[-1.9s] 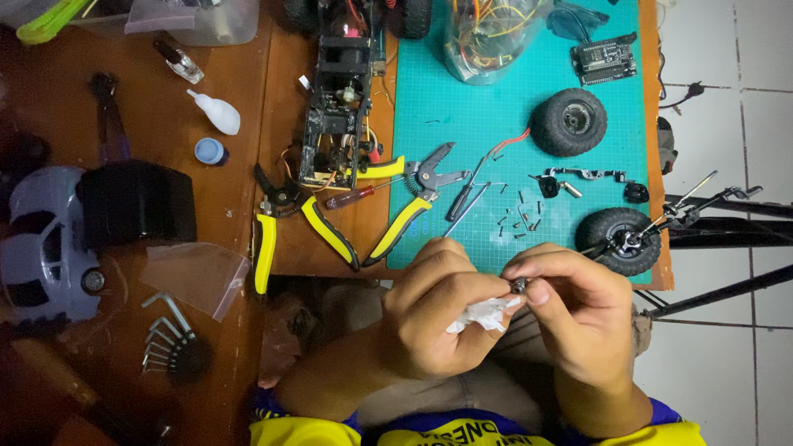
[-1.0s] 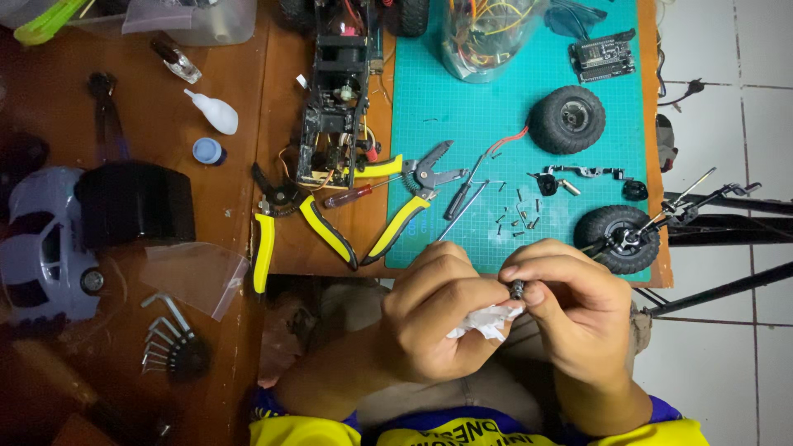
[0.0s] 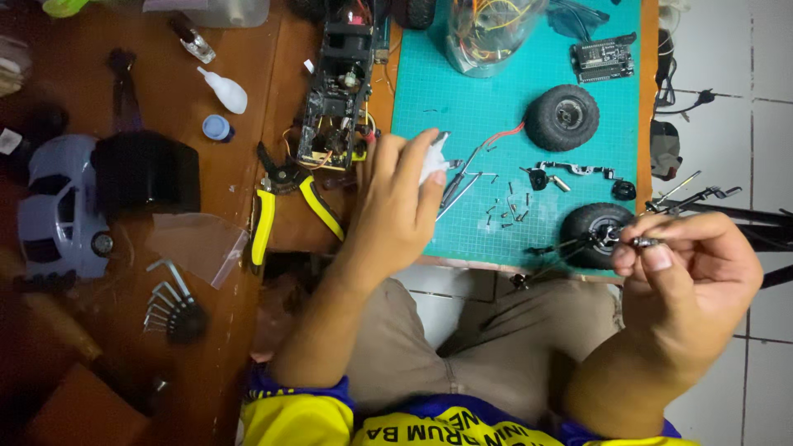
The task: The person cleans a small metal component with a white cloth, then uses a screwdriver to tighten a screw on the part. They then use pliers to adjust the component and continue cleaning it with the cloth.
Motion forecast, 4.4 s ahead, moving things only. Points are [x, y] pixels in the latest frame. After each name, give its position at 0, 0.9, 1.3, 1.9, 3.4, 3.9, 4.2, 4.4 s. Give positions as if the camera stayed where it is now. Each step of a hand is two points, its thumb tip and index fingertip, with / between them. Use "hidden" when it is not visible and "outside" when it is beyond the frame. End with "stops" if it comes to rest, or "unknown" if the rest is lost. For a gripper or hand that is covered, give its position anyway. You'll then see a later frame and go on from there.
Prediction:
small metal component: [644, 243] [530, 250] [517, 273] [542, 268] [542, 278] [613, 243] [608, 241] [605, 242]
crumpled white cloth: [432, 159] [415, 135] stops
yellow-handled wire stripper pliers with black jaws: [283, 181] [283, 181] [287, 183] [339, 281] [450, 306] [339, 233] [310, 234] [292, 231]
left hand: [437, 177]/[431, 132] [342, 242]/[275, 213] [349, 234]/[258, 200] [345, 314]/[297, 266] [400, 345]/[399, 278] [349, 281]/[303, 231] [331, 274]/[273, 235] [322, 269]/[256, 236]
right hand: [655, 246]/[658, 250] [538, 260]/[531, 245] [530, 277]/[516, 261] [558, 270]/[541, 261] [550, 279]/[544, 261] [621, 257]/[620, 246] stops

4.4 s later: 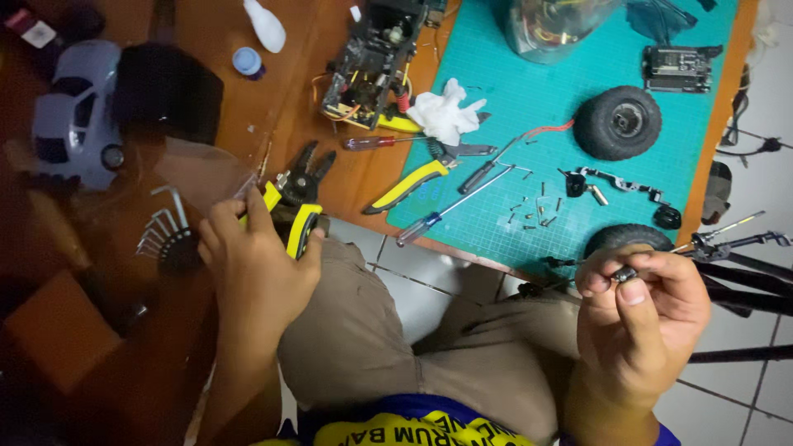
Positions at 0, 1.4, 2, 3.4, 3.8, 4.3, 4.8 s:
small metal component: [623, 274] [587, 268] [568, 300] [569, 284] [564, 281] [565, 276] [566, 274]
yellow-handled wire stripper pliers with black jaws: [295, 188] [310, 142] stops
red-handled screwdriver: [389, 141] [395, 171] [468, 315] [503, 301] [506, 297] [500, 287] [496, 288]
left hand: [317, 236]/[257, 185] [379, 185]/[368, 179] [463, 333]/[432, 319] [478, 338]/[471, 313] [462, 316]/[462, 296] [473, 311]/[460, 287] [472, 304]/[460, 291]
right hand: [632, 289]/[635, 279] [595, 278]/[598, 262] [574, 302]/[578, 296] [575, 289]/[587, 277] [572, 286]/[580, 274] [571, 282]/[579, 269] [571, 279]/[578, 266]

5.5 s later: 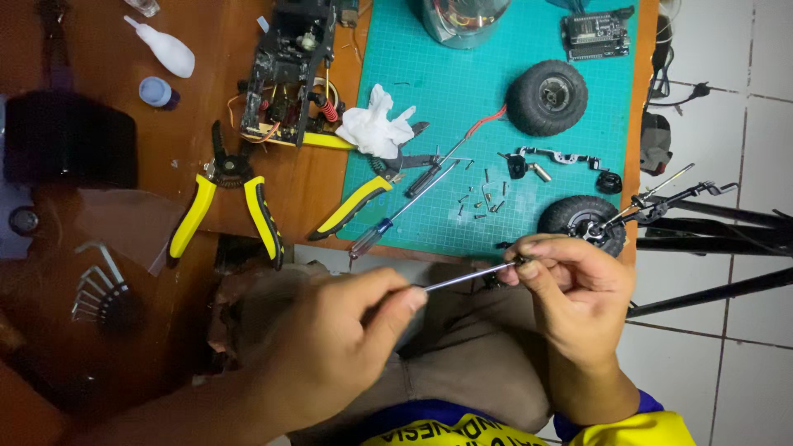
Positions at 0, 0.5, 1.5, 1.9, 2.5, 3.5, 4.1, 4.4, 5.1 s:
small metal component: [522, 259] [519, 255] [539, 278] [527, 279] [515, 269] [505, 257] [507, 258] [507, 262] [507, 271]
red-handled screwdriver: [419, 291] [421, 292] [424, 339] [425, 344] [419, 316] [388, 282] [409, 274] [407, 292] [399, 308]
left hand: [415, 298]/[400, 304] [418, 297]/[406, 320] [431, 356]/[413, 330] [430, 355]/[409, 338] [400, 322]/[391, 309] [376, 284]/[381, 317] [408, 281]/[402, 284] [413, 300]/[402, 297] [409, 318]/[395, 311]
right hand: [526, 264]/[531, 250] [525, 258]/[529, 246] [546, 285]/[543, 265] [531, 282]/[533, 263] [520, 272]/[524, 257] [513, 260]/[512, 246] [526, 256]/[522, 254] [526, 258]/[519, 256] [527, 266]/[510, 265]

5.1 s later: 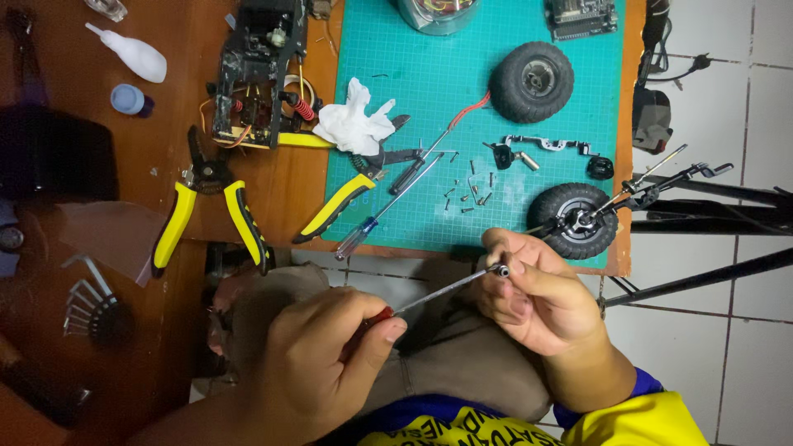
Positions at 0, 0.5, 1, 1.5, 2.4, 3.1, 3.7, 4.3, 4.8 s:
small metal component: [499, 269] [503, 278] [499, 279] [499, 277] [490, 270] [481, 273] [502, 257] [514, 258] [510, 259]
red-handled screwdriver: [387, 315] [382, 333] [384, 332] [386, 329] [396, 312] [390, 318] [365, 298] [398, 329] [407, 325]
left hand: [397, 324]/[382, 318] [392, 339]/[376, 330] [393, 339]/[376, 329] [399, 336]/[381, 323] [399, 317]/[386, 330] [398, 321]/[375, 323] [364, 311]/[362, 321] [409, 338]/[390, 334] [421, 335]/[393, 331]
right hand: [520, 263]/[503, 262] [520, 275]/[507, 266] [513, 278]/[510, 266] [507, 276]/[508, 264] [499, 267]/[505, 261] [489, 271]/[491, 264] [513, 263]/[507, 243] [527, 258]/[510, 247] [519, 262]/[511, 244]

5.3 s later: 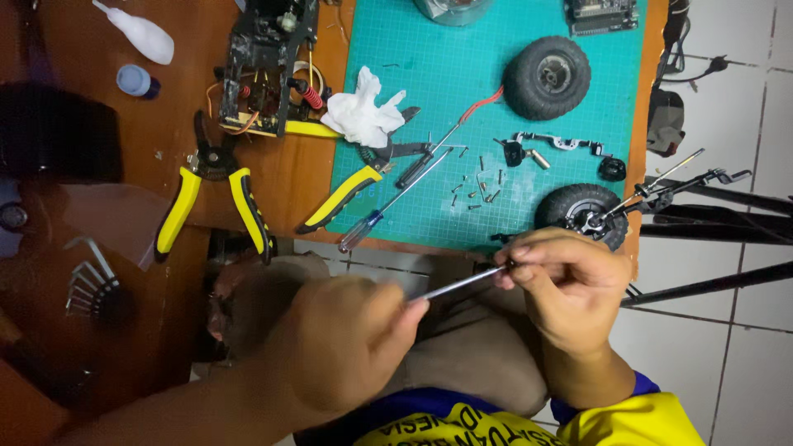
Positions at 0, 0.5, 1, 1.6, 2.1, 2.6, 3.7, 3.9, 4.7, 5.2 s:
small metal component: [512, 264] [503, 271] [511, 256] [519, 253] [519, 248] [584, 233] [624, 250] [620, 250] [651, 245] [518, 248]
red-handled screwdriver: [410, 304] [408, 311] [352, 199] [367, 200] [369, 201] [382, 189] stops
tiny silver hex key: [481, 183] [481, 183] [481, 183] [481, 183] [481, 183] [481, 183] hidden hidden [496, 152] [482, 242]
left hand: [416, 307]/[387, 307] [415, 315]/[381, 321] [356, 205]/[353, 199] [374, 212]/[358, 208] [375, 210]/[355, 209] [386, 210]/[365, 201] [481, 177]/[482, 167] [484, 177]/[483, 163] [481, 140]/[487, 117] [465, 219]/[470, 210]
right hand: [519, 263]/[523, 256] [509, 270]/[511, 259] [526, 264]/[510, 241] [535, 254]/[517, 241] [534, 249]/[517, 237] [602, 240]/[591, 227] [639, 258]/[636, 254] [636, 259]/[635, 253] [665, 253]/[666, 246] [527, 260]/[534, 238]

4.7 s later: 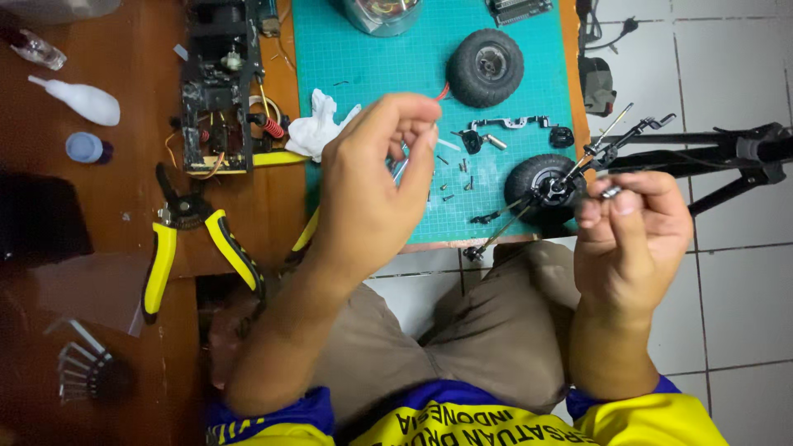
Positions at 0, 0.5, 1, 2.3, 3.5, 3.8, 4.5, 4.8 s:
small metal component: [611, 192] [493, 226] [488, 254] [480, 252] [487, 253] [488, 254] [478, 253] [479, 252]
tiny silver hex key: [446, 144] [447, 227] [458, 243] [468, 239] [476, 245] [476, 244] stops
left hand: [429, 136]/[428, 114] [429, 211]/[430, 202] [447, 245]/[440, 230] [459, 255]/[448, 242] [459, 261]/[439, 245] [452, 256]/[435, 247] [454, 254]/[440, 264] [453, 250]/[440, 256]
right hand: [624, 196]/[624, 189] [503, 235]/[505, 213] [494, 262]/[492, 240] [487, 257]/[491, 241] [493, 258]/[495, 243] [494, 256]/[497, 244] [487, 258]/[488, 242] [488, 258]/[488, 242]

